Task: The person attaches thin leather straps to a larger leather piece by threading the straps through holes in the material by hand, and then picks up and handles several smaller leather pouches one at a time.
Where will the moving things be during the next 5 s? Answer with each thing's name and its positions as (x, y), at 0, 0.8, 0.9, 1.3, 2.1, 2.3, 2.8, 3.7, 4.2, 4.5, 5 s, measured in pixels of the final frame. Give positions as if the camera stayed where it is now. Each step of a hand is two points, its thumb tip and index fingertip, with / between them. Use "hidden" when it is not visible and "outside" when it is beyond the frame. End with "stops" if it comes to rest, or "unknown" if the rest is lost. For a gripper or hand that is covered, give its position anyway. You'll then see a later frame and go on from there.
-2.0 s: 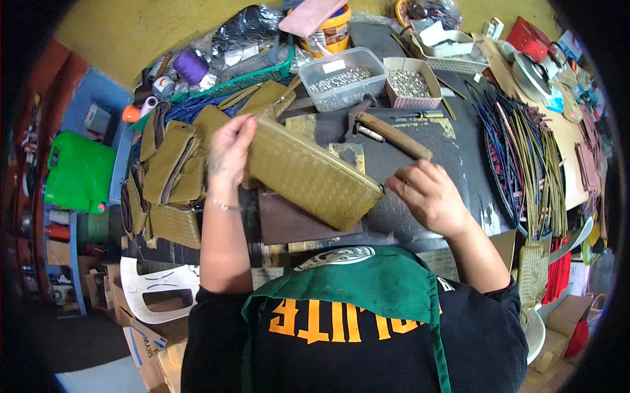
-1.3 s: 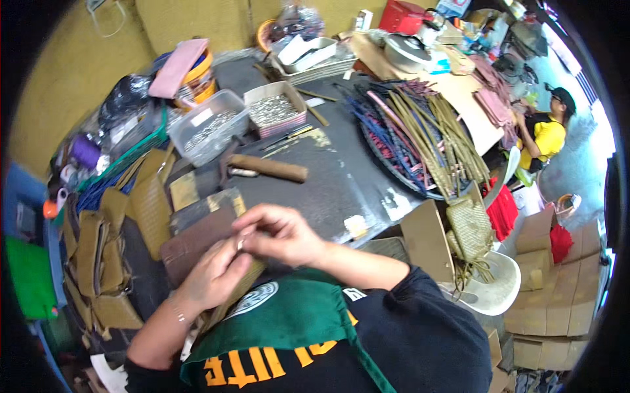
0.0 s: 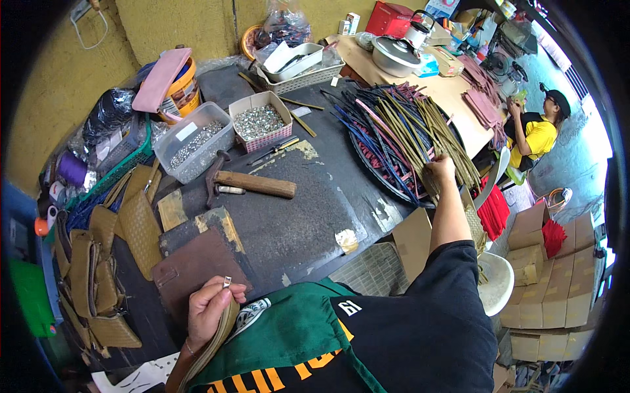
olive woven leather pouch: (215, 339) (213, 354) (214, 353) (215, 358) (210, 357) (209, 357) (206, 367) (208, 367) (215, 367) (216, 367) (211, 361)
thin olive leather strap: (431, 162) (325, 177) (300, 181) (281, 194) (285, 199) (285, 201) (284, 206) (287, 228) (340, 208) (289, 267) (307, 184)
left hand: (227, 291)/(241, 289) (246, 278)/(259, 269) (245, 271)/(259, 267) (243, 271)/(257, 274) (221, 283)/(235, 287) (220, 282)/(234, 287) (232, 301)/(229, 279) (237, 293)/(235, 277) (245, 302)/(238, 267) (241, 302)/(243, 293) (231, 289)/(239, 286)
right hand: (428, 160)/(433, 162) (310, 198)/(307, 190) (282, 214)/(278, 206) (264, 227)/(258, 220) (325, 147)/(321, 149) (326, 149)/(321, 148) (339, 156)/(331, 132) (354, 154)/(352, 144) (410, 196)/(410, 196) (368, 274)/(362, 271) (303, 276)/(302, 262)

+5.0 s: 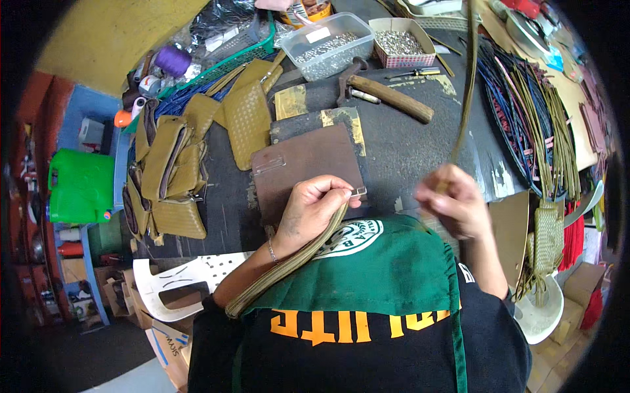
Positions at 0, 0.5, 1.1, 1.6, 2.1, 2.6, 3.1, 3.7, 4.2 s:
thin olive leather strap: (467, 103) (408, 106) (412, 109) (355, 98) (340, 107) (344, 109) (341, 105) (343, 103) (345, 109)
left hand: (345, 192)/(355, 192) (342, 187)/(349, 188) (346, 190)/(351, 186) (325, 193)/(332, 192) (322, 183)/(333, 181) (326, 184)/(336, 184) (328, 178)/(336, 178) stops
right hand: (436, 198)/(436, 184) (373, 153)/(375, 144) (367, 161)/(371, 148) (349, 93)/(347, 98) (404, 57)/(412, 55) (410, 53)/(415, 52) (421, 52)/(416, 49) (425, 35)/(419, 35) (402, 144)/(394, 132)

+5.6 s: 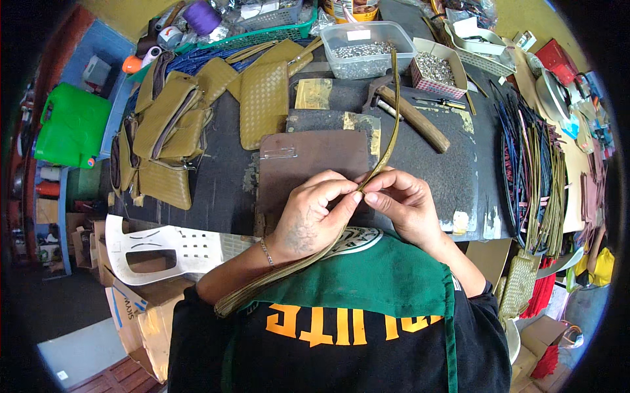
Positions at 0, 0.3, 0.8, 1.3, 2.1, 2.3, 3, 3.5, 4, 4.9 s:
olive woven leather pouch: (281, 273) (278, 280) (278, 276) (274, 288) (268, 289) (268, 289) (269, 290) (266, 290) stops
thin olive leather strap: (396, 128) (409, 132) (408, 149) (416, 169) (431, 208) (431, 216) (427, 222) (428, 217) (433, 216) (434, 227)
left hand: (357, 197)/(357, 191) (361, 207)/(360, 198) (364, 206)/(358, 206) (356, 238)/(354, 237) (351, 226)/(352, 218) (352, 227)/(351, 220) (348, 234)/(350, 221) (350, 234)/(352, 223) stops
right hand: (369, 198)/(367, 193) (371, 199)/(376, 190) (382, 198)/(379, 164) (427, 104)/(429, 90) (382, 212)/(388, 203) (384, 221)/(389, 213) (382, 228)/(385, 221) (382, 225)/(382, 212) (367, 228)/(369, 216) (373, 234)/(371, 217)

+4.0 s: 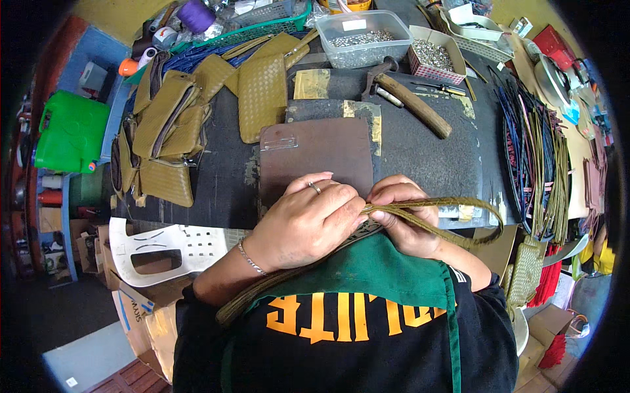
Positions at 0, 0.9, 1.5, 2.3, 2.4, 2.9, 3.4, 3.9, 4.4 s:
thin olive leather strap: (438, 201) (439, 214) (424, 172) (437, 195) (438, 195) (438, 240) (437, 246) (438, 249) (445, 192)
left hand: (353, 219)/(357, 205) (356, 220)/(356, 210) (342, 202)/(339, 188) (347, 207)/(350, 192) (351, 203)/(354, 192) (360, 232)/(363, 222) (359, 238)/(362, 227) (361, 238)/(363, 226) (361, 225)/(363, 206)
right hand: (370, 216)/(373, 203) (377, 222)/(374, 205) (367, 56)/(368, 52) (351, 65)/(350, 67) (363, 138)/(363, 134) (383, 220)/(373, 212) (382, 233)/(374, 224) (383, 233)/(375, 221) (373, 223)/(377, 206)

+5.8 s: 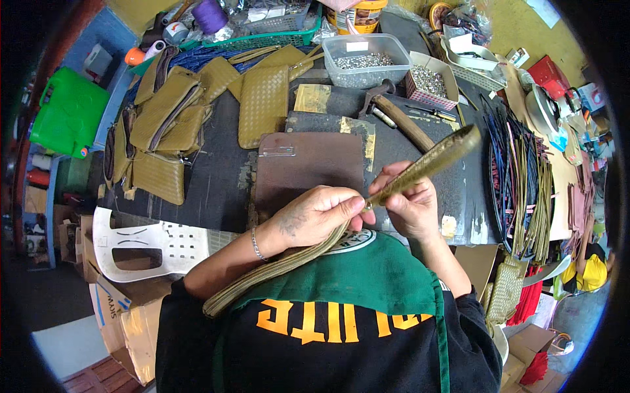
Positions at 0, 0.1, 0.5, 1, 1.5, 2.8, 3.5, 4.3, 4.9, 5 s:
olive woven leather pouch: (276, 268) (275, 267) (270, 265) (265, 120) (266, 106) stops
thin olive leather strap: (425, 165) (420, 162) (416, 165) (300, 56) (306, 61) stops
olive woven leather pouch: (167, 110) (167, 110) (167, 110) (167, 110) (164, 111) (370, 176) (320, 169) (302, 231) (272, 250) (282, 252)
thin olive leather strap: hidden hidden hidden hidden hidden hidden hidden hidden (524, 209) (535, 200)
left hand: (365, 203)/(368, 221) (362, 199)/(366, 215) (351, 194)/(352, 198) (271, 48)/(263, 47) (166, 112)/(163, 108) (379, 138)/(381, 109) (249, 157)/(245, 137) (354, 179)/(344, 188) (353, 198)/(376, 181) (365, 209)/(388, 199)
right hand: (389, 206)/(386, 167) (387, 190)/(387, 165) (381, 190)/(385, 151) (373, 195)/(374, 166) (379, 211)/(379, 193) (395, 129)/(394, 109) (406, 165)/(407, 164) (462, 172)/(469, 161) (519, 216)/(517, 220) (527, 208)/(524, 209)

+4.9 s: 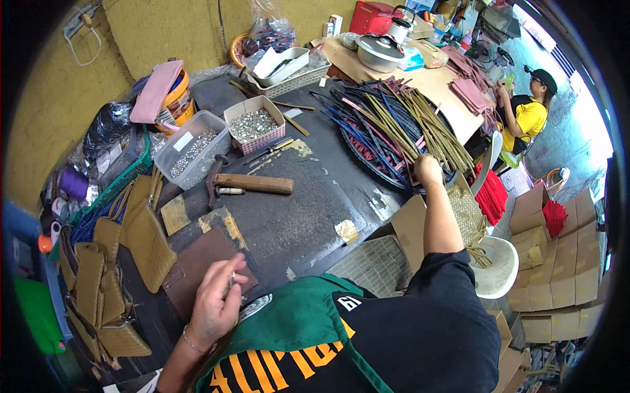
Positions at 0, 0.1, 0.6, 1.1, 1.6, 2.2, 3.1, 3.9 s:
olive woven leather pouch: (209, 359) (215, 356) (223, 340) (225, 338) (213, 357) (234, 338) (231, 341) (213, 352)
thin olive leather strap: (418, 147) (419, 134) (296, 170) (312, 170) (303, 183) (287, 164) (277, 194) (300, 189)
left hand: (236, 285)/(243, 261) (251, 287)/(262, 266) (261, 248)/(265, 236) (256, 251)/(261, 239) (259, 241)/(258, 218) (282, 248)/(286, 233) (277, 247)/(280, 234) (254, 267)/(258, 267)
right hand: (418, 157)/(420, 160) (417, 147)/(416, 149) (290, 184)/(288, 181) (320, 156)/(319, 153) (301, 198)/(307, 191) (294, 193)/(296, 188) (280, 221)/(277, 217) (284, 228)/(278, 213)

